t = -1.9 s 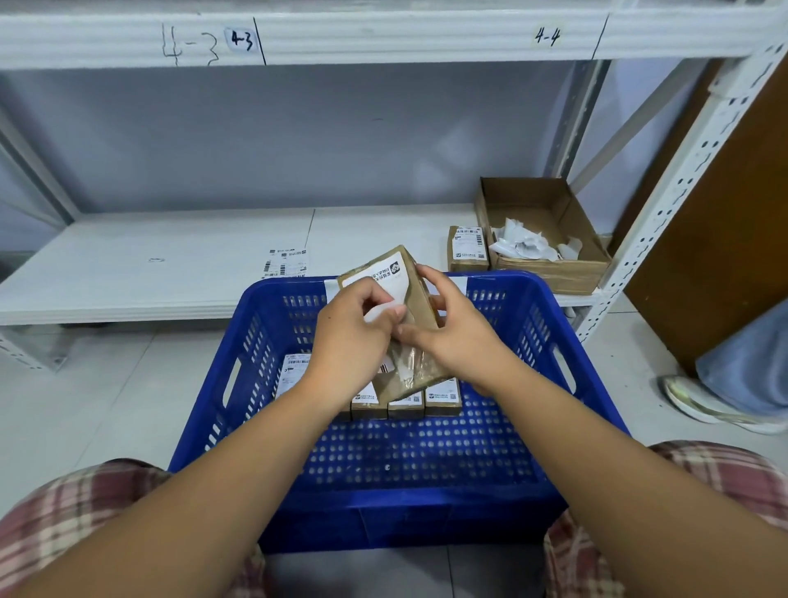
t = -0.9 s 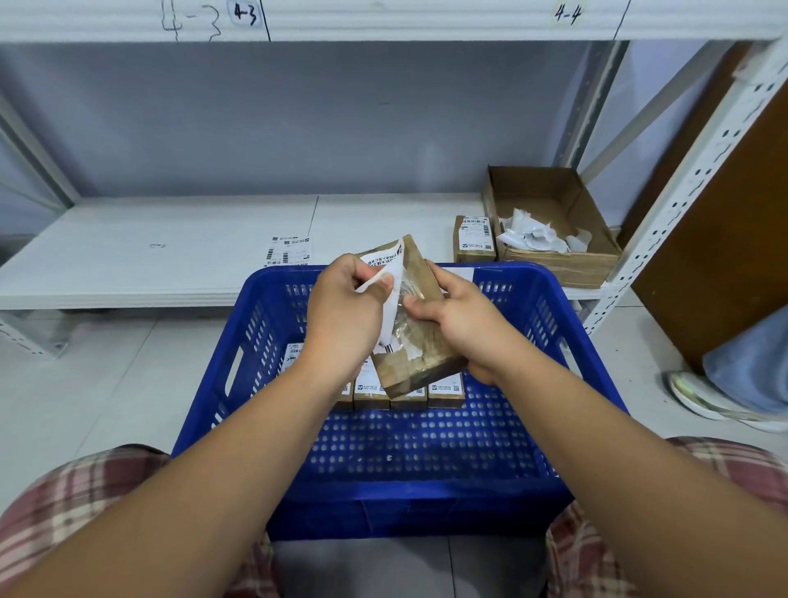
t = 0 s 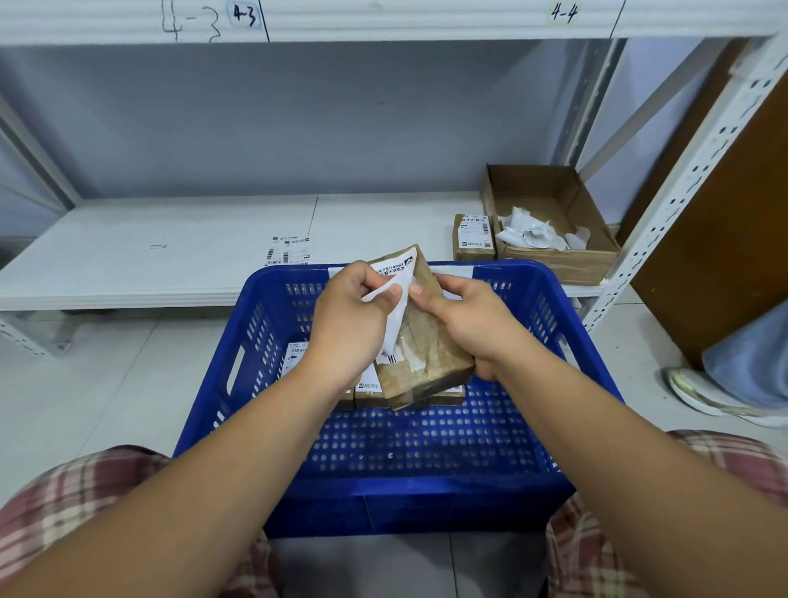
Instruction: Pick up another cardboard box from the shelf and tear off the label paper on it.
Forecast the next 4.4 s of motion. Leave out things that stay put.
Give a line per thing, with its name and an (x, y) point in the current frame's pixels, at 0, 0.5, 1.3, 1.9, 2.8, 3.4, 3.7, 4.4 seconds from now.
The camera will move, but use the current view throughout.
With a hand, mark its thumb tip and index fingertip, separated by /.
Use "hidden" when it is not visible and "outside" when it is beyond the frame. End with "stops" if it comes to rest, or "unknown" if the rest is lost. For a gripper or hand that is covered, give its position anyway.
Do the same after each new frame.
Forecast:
taped brown cardboard box: (416, 330) (420, 316) (410, 322) (423, 331) (422, 334) (423, 341) (424, 349) (429, 352)
old torn white label: (394, 293) (397, 282) (382, 328) (393, 329) (392, 330) (390, 330) (392, 342) (391, 344)
left hand: (392, 280)/(389, 293) (389, 266)/(387, 279) (406, 266)/(392, 272) (405, 275)/(403, 283) (389, 276)/(390, 290) (395, 276)/(394, 293) (403, 284)/(398, 305) (392, 291)/(391, 308)
right hand: (408, 286)/(412, 276) (420, 277)/(415, 278) (399, 285)/(426, 249) (401, 270)/(427, 234) (414, 268)/(427, 240) (413, 272)/(421, 246) (403, 279)/(420, 258) (406, 281)/(415, 269)

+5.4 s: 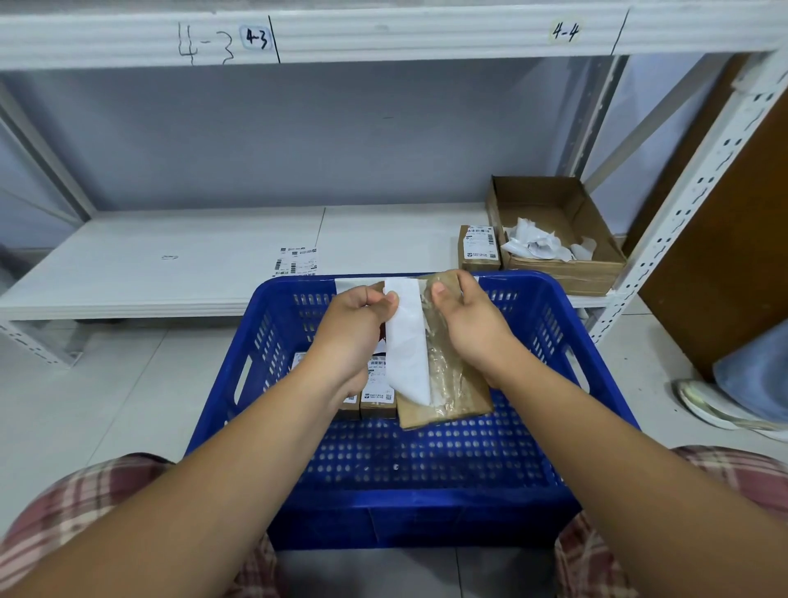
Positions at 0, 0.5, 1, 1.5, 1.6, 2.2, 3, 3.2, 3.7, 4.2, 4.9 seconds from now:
taped brown cardboard box: (440, 351) (438, 342) (443, 355) (422, 367) (420, 368) (427, 370) (439, 353) (440, 352) (449, 338) (457, 323) (421, 330)
old torn white label: (406, 340) (402, 334) (406, 348) (389, 367) (389, 367) (399, 365) (410, 345) (409, 344) (414, 325) (420, 320) (384, 318)
left hand: (392, 295)/(388, 308) (396, 292)/(388, 303) (366, 271)/(418, 301) (400, 294)/(398, 311) (397, 290)/(395, 304) (390, 292)/(387, 316) (389, 299)/(392, 322) (381, 301)/(389, 322) (382, 290)/(394, 313) (378, 290)/(387, 309) (355, 260)/(392, 291)
right hand: (439, 278)/(443, 267) (438, 272)/(442, 262) (443, 289)/(451, 276) (405, 305)/(428, 288) (405, 301)/(431, 289) (425, 288)/(432, 295) (441, 270)/(448, 274) (446, 271)/(452, 279) (469, 260)/(472, 270) (500, 257)/(497, 271) (446, 272)/(463, 294)

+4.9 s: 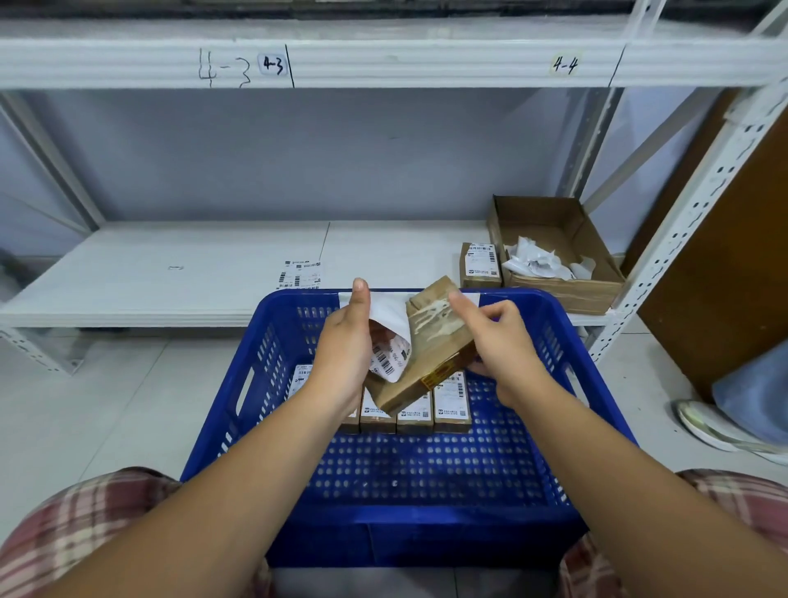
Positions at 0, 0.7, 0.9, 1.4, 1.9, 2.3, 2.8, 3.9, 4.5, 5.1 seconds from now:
taped brown cardboard box: (425, 345) (422, 342) (421, 341) (417, 338) (414, 336) (412, 335) (409, 335) (416, 341) (422, 330) (437, 321)
old torn white label: (389, 333) (384, 330) (392, 327) (403, 307) (376, 293) (367, 298) (358, 298) (356, 315) (350, 306) (349, 279)
left hand: (363, 276)/(398, 307) (353, 280)/(376, 301) (351, 264)/(394, 301) (410, 306)/(402, 293) (389, 290)/(384, 291) (380, 287)/(372, 289) (367, 280)/(355, 288) (345, 295)/(342, 300) (331, 291)/(334, 293) (332, 263)/(353, 262)
right hand: (450, 289)/(466, 311) (424, 323)/(451, 294) (429, 310)/(458, 297) (422, 315)/(460, 309) (415, 311)/(438, 303) (416, 312)/(436, 304) (415, 310)/(432, 300) (435, 312)/(447, 306) (442, 305)/(452, 305) (459, 295)/(461, 302)

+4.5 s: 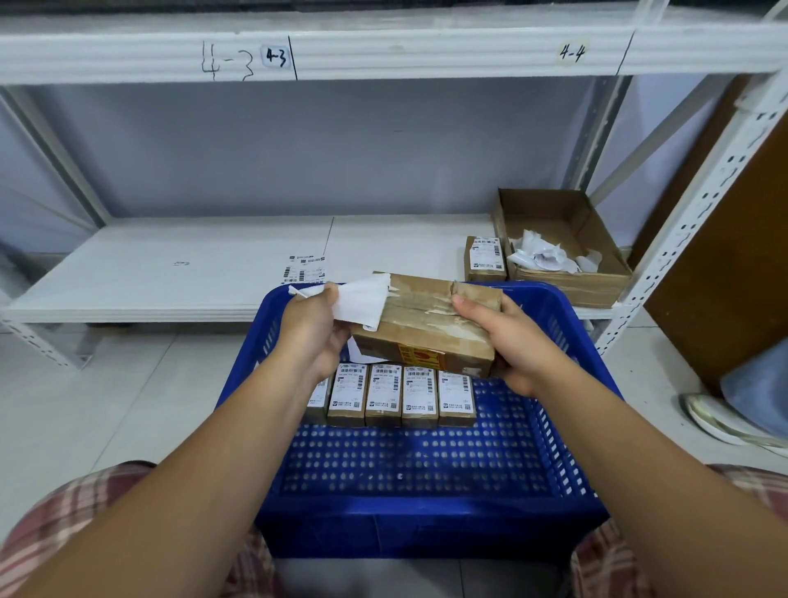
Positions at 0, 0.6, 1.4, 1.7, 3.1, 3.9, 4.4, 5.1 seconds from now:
taped brown cardboard box: (427, 323) (442, 314) (443, 306) (451, 302) (416, 424) (430, 432) (421, 429) (429, 379)
old torn white label: (355, 300) (354, 272) (339, 277) (306, 238) (402, 310) (384, 309) (393, 295) (480, 287)
left hand: (336, 284)/(339, 287) (336, 256)/(357, 256) (315, 260)/(345, 258) (276, 233)/(323, 223) (398, 292)/(437, 328) (397, 307)/(395, 310) (414, 308)/(409, 306) (439, 335)/(425, 330)
right hand: (447, 297)/(457, 298) (465, 287)/(466, 295) (467, 282)/(470, 284) (477, 284)/(482, 288) (419, 330)/(423, 315) (428, 332)/(421, 322) (428, 325)/(401, 317) (497, 308)/(481, 295)

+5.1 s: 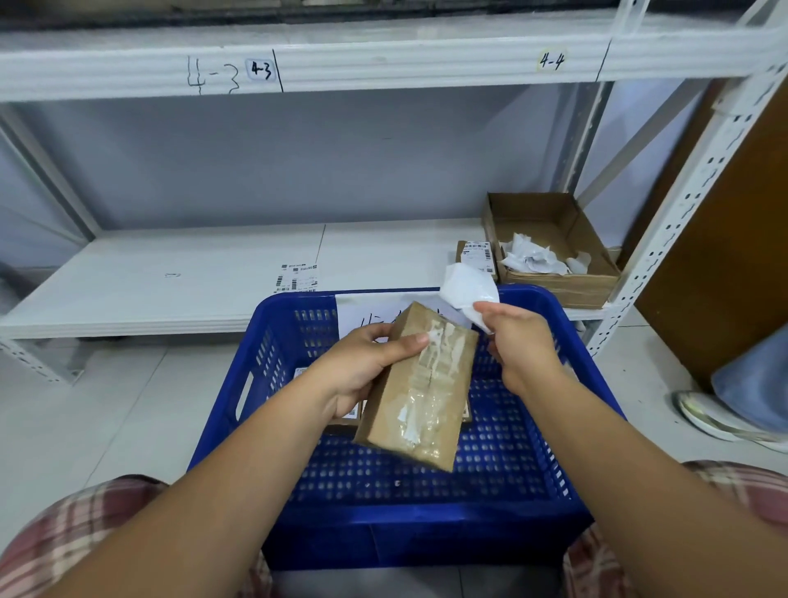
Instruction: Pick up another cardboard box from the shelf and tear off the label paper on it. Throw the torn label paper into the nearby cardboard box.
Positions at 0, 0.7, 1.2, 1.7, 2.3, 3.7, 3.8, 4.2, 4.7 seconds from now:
taped brown cardboard box: (420, 385) (420, 294) (435, 273) (431, 270) (430, 274) (467, 250) stops
old torn white label: (469, 292) (506, 296) (533, 242) (525, 248) (528, 258) (538, 244) (539, 242) (540, 248) (540, 248)
left hand: (428, 341)/(415, 336) (407, 263)/(407, 277) (423, 245)/(422, 264) (422, 241)/(417, 260) (429, 252)/(422, 257) (477, 265)/(465, 239) (479, 271)/(470, 241) (471, 250)/(472, 239) (474, 256)/(453, 242)
right hand: (486, 312)/(470, 300) (522, 283)/(516, 305) (533, 254)/(533, 247) (550, 256)/(543, 242) (515, 266)/(523, 268) (518, 263)/(526, 261) (519, 262)/(523, 256) (502, 257)/(501, 246) (483, 258)/(481, 242)

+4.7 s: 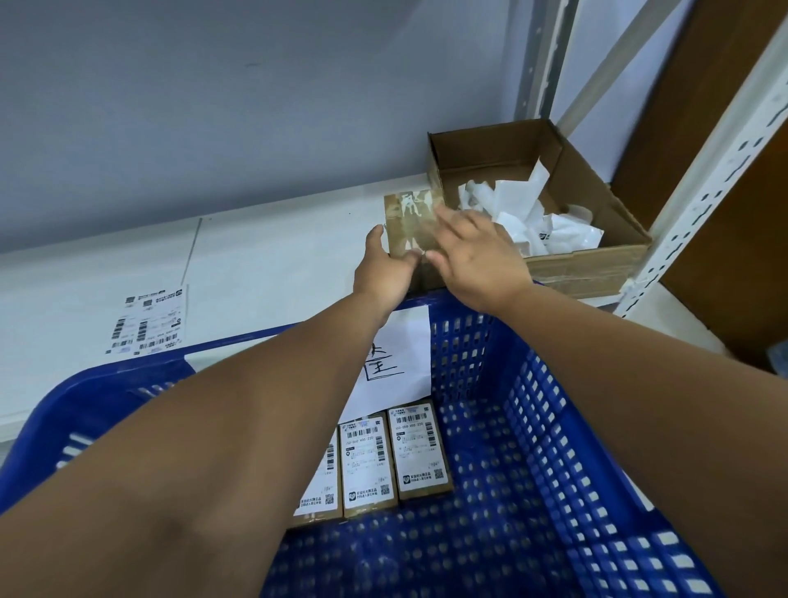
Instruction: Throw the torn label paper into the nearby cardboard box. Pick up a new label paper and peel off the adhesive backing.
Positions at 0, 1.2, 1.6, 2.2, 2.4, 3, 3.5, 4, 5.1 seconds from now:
new printed shipping label: (158, 321) (158, 321) (157, 320) (156, 318) (205, 321) (187, 276) (194, 265) (211, 546) outside
left hand: (415, 246)/(379, 223) (179, 336)/(152, 336) unknown
right hand: (430, 249)/(424, 218) (268, 310)/(268, 293) (252, 326)/(260, 316) (262, 318)/(268, 313) (265, 321)/(272, 321) (254, 315)/(254, 288) (180, 297)/(173, 252) (260, 460)/(221, 432) unknown

